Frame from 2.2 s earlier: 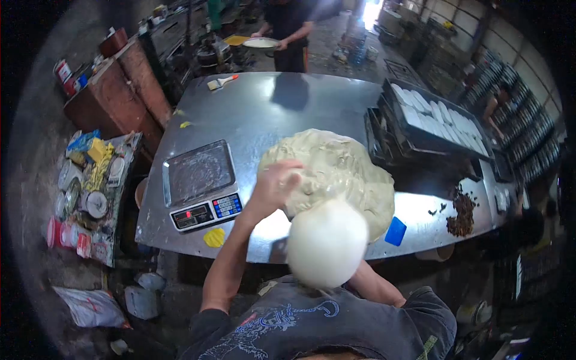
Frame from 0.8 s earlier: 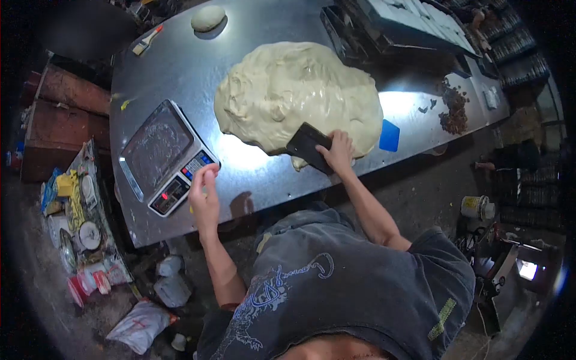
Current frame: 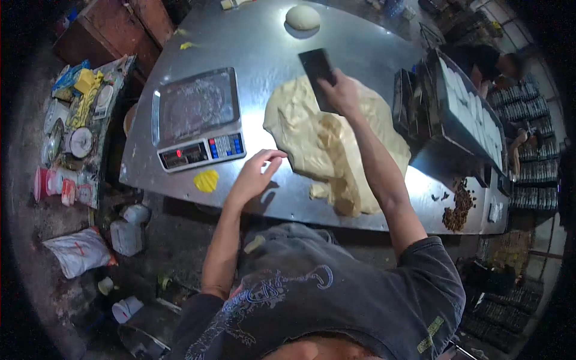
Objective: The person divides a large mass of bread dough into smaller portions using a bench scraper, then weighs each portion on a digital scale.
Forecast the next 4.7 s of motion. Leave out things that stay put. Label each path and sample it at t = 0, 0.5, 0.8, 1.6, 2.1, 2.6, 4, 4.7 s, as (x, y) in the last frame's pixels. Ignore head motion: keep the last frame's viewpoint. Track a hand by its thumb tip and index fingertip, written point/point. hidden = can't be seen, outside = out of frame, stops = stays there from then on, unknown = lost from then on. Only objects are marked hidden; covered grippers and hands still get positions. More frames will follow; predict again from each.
dark metal bench scraper: (320, 76) (269, 66) (266, 72) (325, 103) (280, 154) (272, 159) (354, 214) (322, 177)
pale dough portion: hidden hidden hidden (283, 162) (268, 189) (191, 131) (198, 117) (185, 108)
left hand: (280, 160)/(282, 155) (291, 98)/(276, 83) (290, 97)/(277, 91) (298, 157)/(283, 130) (269, 187)/(266, 173) (199, 130)/(189, 102) (291, 227)/(285, 224) (190, 111)/(168, 97)
right hand: (320, 83)/(328, 78) (287, 85)/(293, 80) (282, 87)/(287, 79) (322, 101)/(327, 99) (285, 164)/(294, 154) (278, 154)/(291, 146) (351, 196)/(352, 189) (337, 165)/(341, 160)

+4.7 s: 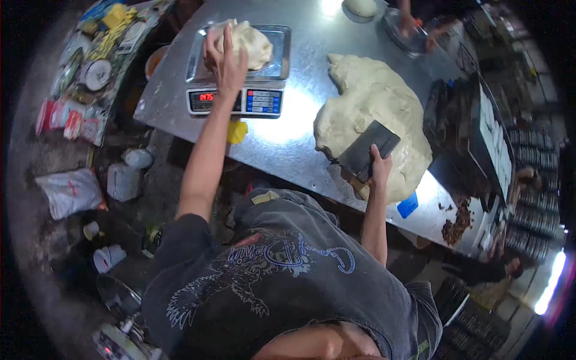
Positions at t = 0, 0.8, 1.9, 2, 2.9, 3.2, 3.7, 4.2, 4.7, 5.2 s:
dark metal bench scraper: (369, 150) (383, 176) (319, 142) (321, 143) (360, 168) (327, 138) (318, 138) (336, 168) (374, 184) (378, 182)
left hand: (245, 52)/(228, 31) (336, 149)/(337, 137) (259, 45)/(246, 29) (261, 47)/(249, 35) (329, 133)/(325, 124) (312, 146)/(310, 139) (253, 56)/(243, 39) (279, 134)/(281, 133) (339, 194)/(337, 191) (338, 188)/(339, 185)
right hand: (373, 146)/(376, 144) (386, 174)/(391, 170) (319, 137)/(331, 132) (321, 141)/(332, 135) (362, 168)/(369, 160) (327, 145)/(337, 135) (318, 136)/(327, 127) (337, 165)/(342, 158) (378, 180)/(381, 174) (384, 178)/(387, 171)

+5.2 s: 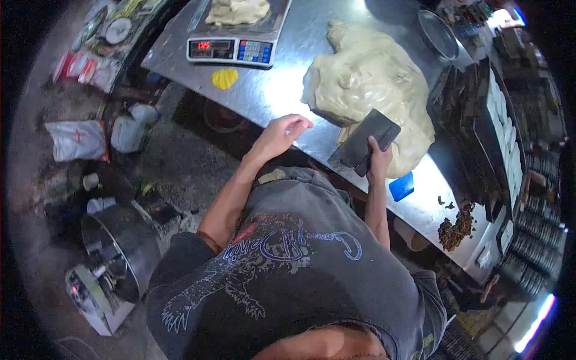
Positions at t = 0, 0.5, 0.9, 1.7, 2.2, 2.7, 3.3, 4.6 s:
dark metal bench scraper: (364, 142) (369, 141) (312, 102) (349, 134) (362, 144) (348, 106) (355, 121) (376, 150)
left hand: (307, 125)/(310, 125) (327, 107)/(334, 97) (282, 55)/(284, 55) (329, 88)/(333, 76) (335, 104)/(335, 96) (328, 94)/(327, 92) (257, 20)/(256, 6) (322, 94)/(321, 90)
right hand: (371, 138)/(376, 133) (369, 132)/(380, 133) (304, 96)/(316, 93) (352, 123)/(358, 124) (369, 138)/(373, 136) (347, 101)/(353, 100) (356, 108)/(363, 110) (380, 144)/(386, 142)

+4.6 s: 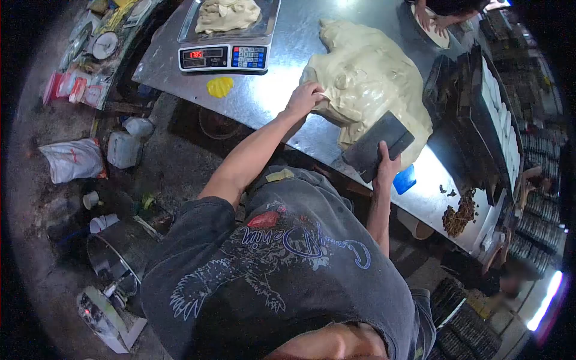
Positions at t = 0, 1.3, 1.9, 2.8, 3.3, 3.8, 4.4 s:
dark metal bench scraper: (378, 147) (353, 94) (335, 96) (377, 106) stops
pale dough portion: (228, 14) (228, 14) (228, 14) (228, 14) (228, 14) (226, 10) (313, 14)
left hand: (322, 96)/(320, 91) (314, 83)/(313, 79) (252, 21)/(246, 5) (272, 82)/(274, 80) (208, 34)/(207, 30) (216, 36)/(214, 37) (241, 21)/(243, 17)
right hand: (382, 142)/(388, 139) (351, 85)/(360, 88) (333, 86)/(339, 88) (310, 77)/(310, 75) (219, 27)/(218, 22) (208, 18)/(210, 9) outside

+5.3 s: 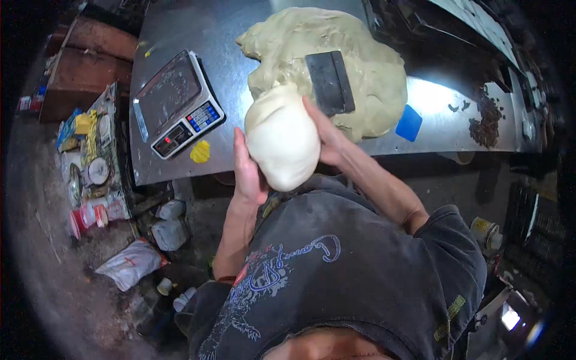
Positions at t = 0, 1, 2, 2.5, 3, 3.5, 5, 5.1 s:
pale dough portion: (282, 138) (285, 141) (350, 201) (343, 169) (268, 162) outside hidden hidden
left hand: (230, 129)/(265, 117) (237, 96)/(285, 109) (351, 172)/(341, 137) (348, 169)/(337, 138) (203, 101)/(233, 91) (170, 146)/(180, 142) (293, 110)/(292, 87) (293, 108)/(291, 85)
right hand: (304, 97)/(276, 109) (303, 101)/(287, 110) (358, 212)/(338, 161) (346, 143)/(353, 112) (290, 118)/(268, 110) outside (352, 240)/(350, 240) (342, 236)/(341, 237)

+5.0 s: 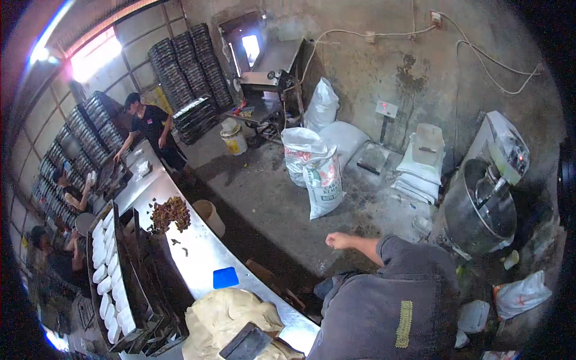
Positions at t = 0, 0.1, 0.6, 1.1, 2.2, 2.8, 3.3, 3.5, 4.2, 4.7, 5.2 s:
dark metal bench scraper: (245, 344) (245, 344) (245, 344) (245, 344) (248, 351) outside outside outside (268, 356) (315, 351) (300, 349)
left hand: (283, 354)/outside (282, 355)/outside outside outside outside outside outside (303, 356)/outside (290, 354)/outside outside outside
right hand: (327, 244)/(328, 245) (332, 252)/(333, 252) (368, 257)/(368, 259) (328, 263)/(328, 262) (245, 348)/(237, 339) outside outside outside (269, 351)/(258, 348) (314, 354)/(295, 357) (299, 347)/(294, 344)

